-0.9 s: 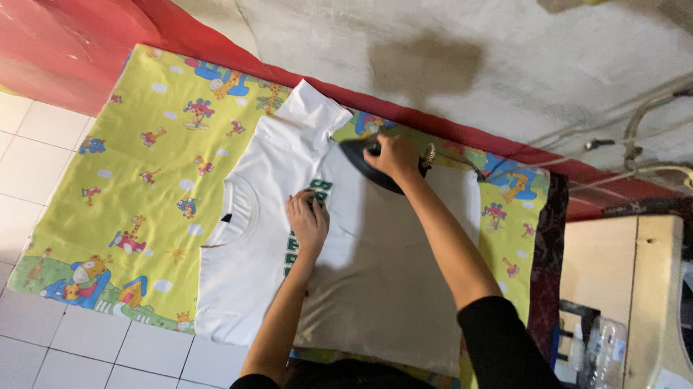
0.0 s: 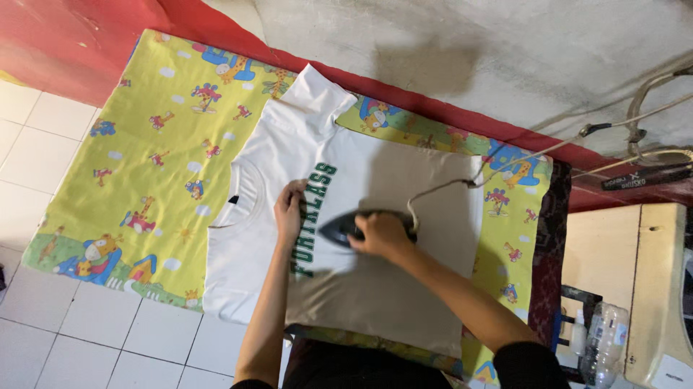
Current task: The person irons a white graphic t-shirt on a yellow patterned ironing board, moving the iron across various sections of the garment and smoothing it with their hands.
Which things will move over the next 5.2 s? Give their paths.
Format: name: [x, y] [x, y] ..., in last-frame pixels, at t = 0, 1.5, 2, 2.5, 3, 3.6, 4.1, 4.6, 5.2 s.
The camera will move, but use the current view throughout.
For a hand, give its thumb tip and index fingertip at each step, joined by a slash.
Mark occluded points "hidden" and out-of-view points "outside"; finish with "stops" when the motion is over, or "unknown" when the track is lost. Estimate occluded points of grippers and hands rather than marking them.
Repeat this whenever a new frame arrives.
black clothes iron: [365, 230] [356, 324] [300, 297] [261, 280] [255, 269] [292, 255] [314, 278] [359, 158] [356, 152]
white t-shirt with green lettering: [344, 221] [344, 221] [357, 222] [347, 218] [348, 218] [348, 218] [354, 214] [357, 212] [353, 221]
left hand: [297, 193]/[304, 187] [292, 298]/[275, 275] [235, 280]/[225, 276] [230, 287]/[224, 285] [232, 294]/[227, 294] [231, 294]/[228, 294] [233, 277]/[221, 279] [257, 213]/[240, 207] [271, 157]/[268, 171]
right hand: [351, 238]/[366, 227] [342, 325]/[356, 309] [281, 295]/[298, 272] [245, 284]/[255, 264] [238, 275]/[250, 252] [273, 252]/[288, 235] [298, 287]/[314, 269] [342, 143]/[361, 139] [343, 144]/[361, 134]

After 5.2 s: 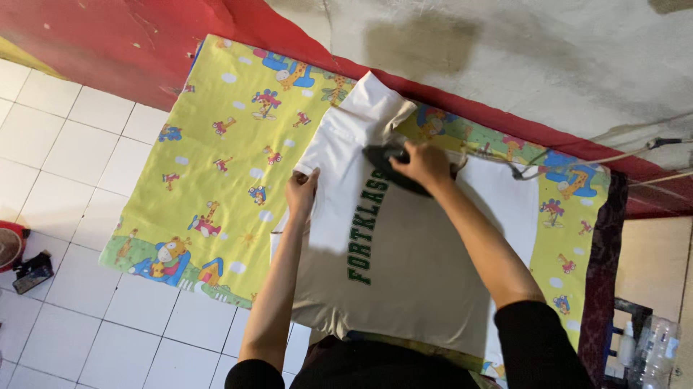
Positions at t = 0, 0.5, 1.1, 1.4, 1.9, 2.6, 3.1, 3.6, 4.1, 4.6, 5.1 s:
black clothes iron: [404, 169] [396, 175] [375, 167] [368, 175] [357, 169] [337, 162] [334, 151] [330, 157] [313, 162] [332, 175] [351, 232]
left hand: [316, 172]/[312, 185] [311, 172]/[307, 175] [303, 173]/[300, 182] [296, 177]/[299, 177] [293, 181]/[289, 179] [291, 180]/[286, 184] [291, 181]/[287, 185] [291, 181]/[287, 187] [300, 201]/[299, 207] [287, 237]/[277, 240] [278, 237]/[272, 236]
right hand: [391, 161]/[409, 150] [382, 178]/[396, 166] [360, 167]/[377, 158] [354, 175]/[368, 166] [341, 163]/[357, 158] [321, 157]/[338, 152] [315, 142]/[332, 137] [310, 145]/[327, 142] [293, 150]/[310, 148] [313, 159]/[332, 158] [336, 225]/[349, 209]

